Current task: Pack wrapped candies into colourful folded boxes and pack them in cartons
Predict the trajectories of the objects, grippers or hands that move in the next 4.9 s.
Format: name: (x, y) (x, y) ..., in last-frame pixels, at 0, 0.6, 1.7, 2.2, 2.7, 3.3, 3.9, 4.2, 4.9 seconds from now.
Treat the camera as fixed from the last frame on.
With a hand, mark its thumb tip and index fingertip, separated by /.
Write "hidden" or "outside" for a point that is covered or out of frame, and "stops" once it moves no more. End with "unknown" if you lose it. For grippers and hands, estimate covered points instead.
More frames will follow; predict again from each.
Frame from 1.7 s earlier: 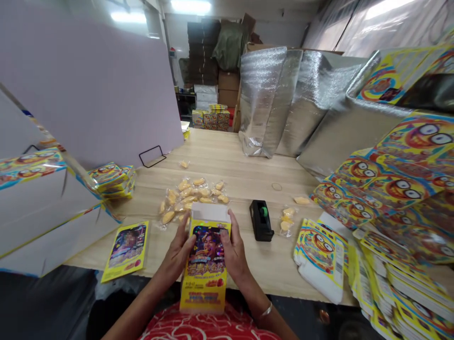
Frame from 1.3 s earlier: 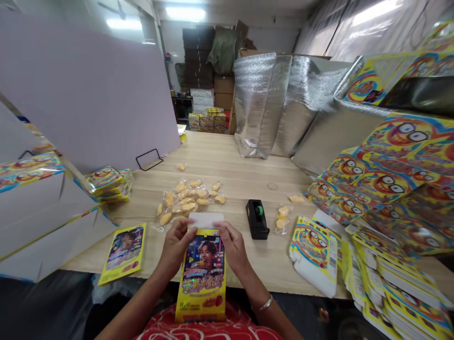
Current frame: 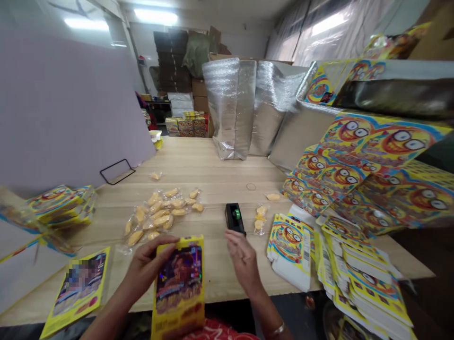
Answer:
colourful cartoon candy box: (179, 288) (172, 245) (169, 245) (141, 287) (163, 272) stops
wrapped yellow candy: hidden hidden hidden hidden (187, 225) (199, 251) (193, 260) (192, 266) hidden
wrapped yellow candy: hidden hidden hidden hidden hidden (208, 230) (208, 230) (208, 230) (203, 240)
left hand: (171, 244)/(175, 240) (164, 245)/(167, 241) (163, 244)/(166, 244) (111, 320)/(132, 307) (152, 296)/(158, 273) (151, 295)/(165, 258) stops
right hand: (230, 244)/(224, 238) (240, 228)/(242, 234) (169, 231)/(178, 225) (183, 243)/(183, 249) (192, 231)/(188, 233) (186, 275)/(180, 274) (200, 263)/(194, 258) (198, 261)/(192, 265) (210, 236)/(205, 231)

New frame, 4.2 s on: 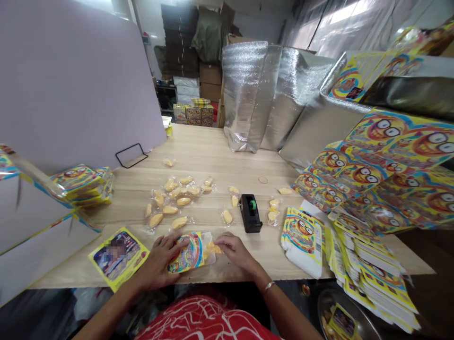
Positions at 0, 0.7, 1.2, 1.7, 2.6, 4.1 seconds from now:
colourful cartoon candy box: (184, 253) (185, 252) (184, 253) (184, 251) (182, 251) (181, 292)
wrapped yellow candy: (228, 217) (221, 226) (210, 243) (212, 242) hidden hidden
wrapped yellow candy: (235, 201) (235, 201) (235, 201) (216, 230) hidden hidden
left hand: (179, 270)/(189, 242) (177, 270)/(189, 242) (178, 270)/(189, 243) (179, 270)/(189, 243) (182, 270)/(190, 241) (174, 247)/(170, 268)
right hand: (219, 245)/(214, 247) (227, 223)/(223, 218) (218, 221)/(212, 221) (223, 237)/(216, 231) (196, 273)/(192, 245) (195, 248)/(188, 245)

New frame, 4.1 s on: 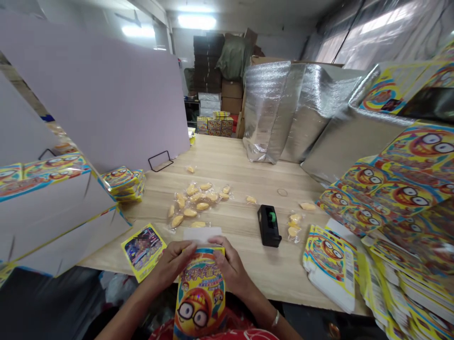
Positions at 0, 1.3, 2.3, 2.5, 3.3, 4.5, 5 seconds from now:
colourful cartoon candy box: (201, 290) (200, 292) (211, 234) (212, 234) (210, 233) (209, 245) (175, 253)
left hand: (197, 246)/(192, 267) (200, 246)/(203, 250) (204, 234)/(211, 228) (203, 237)/(211, 229) (205, 234)/(207, 233) (201, 264)/(213, 256) (159, 272)/(142, 252)
right hand: (216, 251)/(208, 246) (218, 244)/(215, 246) (285, 234)/(282, 237) (277, 231)/(276, 235) (243, 243)/(243, 247) (230, 242)/(225, 238) (190, 251)/(191, 245)

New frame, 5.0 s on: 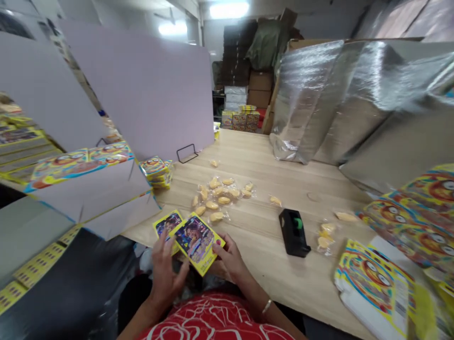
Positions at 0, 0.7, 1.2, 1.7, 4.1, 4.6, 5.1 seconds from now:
colourful cartoon candy box: (197, 242) hidden hidden (154, 228) stops
colourful cartoon candy box: (371, 286) (371, 286) (307, 258) (238, 226) hidden hidden (208, 260)
right hand: (211, 242)/(212, 237) (296, 237)/(292, 234) unknown

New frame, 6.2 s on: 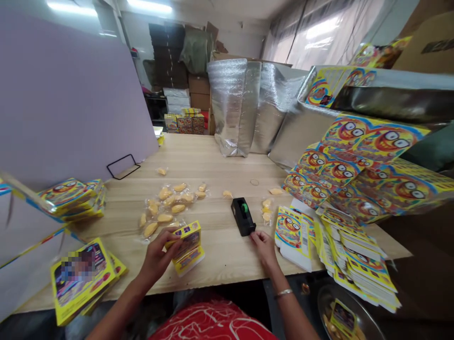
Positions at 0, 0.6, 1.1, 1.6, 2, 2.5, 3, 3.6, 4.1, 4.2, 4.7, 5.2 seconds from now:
colourful cartoon candy box: (186, 247) (185, 248) (186, 249) (182, 250) (173, 260) (172, 264) stops
wrapped yellow candy: (227, 194) (227, 194) (227, 194) (227, 190) (197, 244) hidden hidden hidden hidden hidden hidden hidden
wrapped yellow candy: hidden hidden (172, 227) (172, 227) (172, 227) (171, 227) (198, 242) (197, 251) (197, 259) (197, 259) (196, 259) hidden
wrapped yellow candy: (201, 195) (201, 195) (201, 195) (201, 195) (201, 195) (201, 195) (201, 195) (201, 195) (201, 195) (202, 206) (199, 242) (196, 255)
wrapped yellow candy: (202, 188) (202, 188) (202, 188) (202, 188) (202, 188) (202, 188) (202, 188) (202, 188) (203, 187) (207, 197) (197, 233) (193, 240)
left hand: (179, 241)/(178, 242) (182, 244)/(180, 247) (183, 265)/(183, 248) (178, 276)/(174, 252) (169, 281)/(170, 260) (166, 286)/(170, 264) (169, 283)/(171, 259) (165, 289)/(174, 250) (161, 290)/(173, 251) (162, 288)/(173, 251) (165, 286)/(172, 253) (167, 288)/(174, 252)
right hand: (252, 232)/(252, 239) (184, 233)/(189, 233) (189, 268)/(193, 242) (220, 195)/(218, 193) (199, 246)/(194, 245) (176, 227)/(169, 227) (203, 251)/(197, 242) (185, 259)/(188, 237) (200, 193)/(198, 189) (202, 206)/(201, 200) (199, 241)/(196, 240) (198, 266)/(191, 246)

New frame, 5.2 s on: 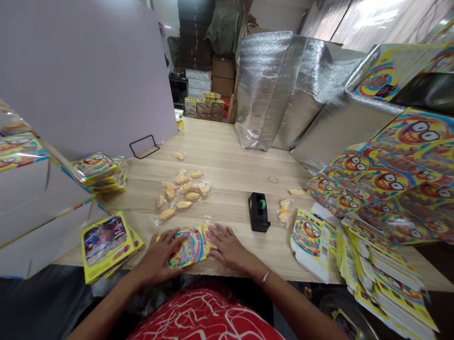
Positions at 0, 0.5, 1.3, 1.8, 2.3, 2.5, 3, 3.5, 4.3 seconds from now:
colourful cartoon candy box: (184, 247) (185, 248) (182, 246) (188, 265) (184, 272) (184, 276) (185, 281) (183, 285) (206, 226)
left hand: (180, 269)/(187, 237) (185, 267)/(189, 235) (184, 267)/(188, 234) (187, 242)/(188, 229) (188, 250)/(182, 224) (178, 251)/(166, 224) (170, 238)/(177, 228) (177, 238)/(184, 231) (199, 227)/(204, 221)
right hand: (210, 255)/(205, 235) (211, 252)/(205, 241) (207, 271)/(200, 253) (203, 236)/(202, 248) (194, 246)/(187, 231) (202, 240)/(202, 227) (203, 238)/(202, 227) (201, 237)/(200, 237) (269, 219)/(268, 224)

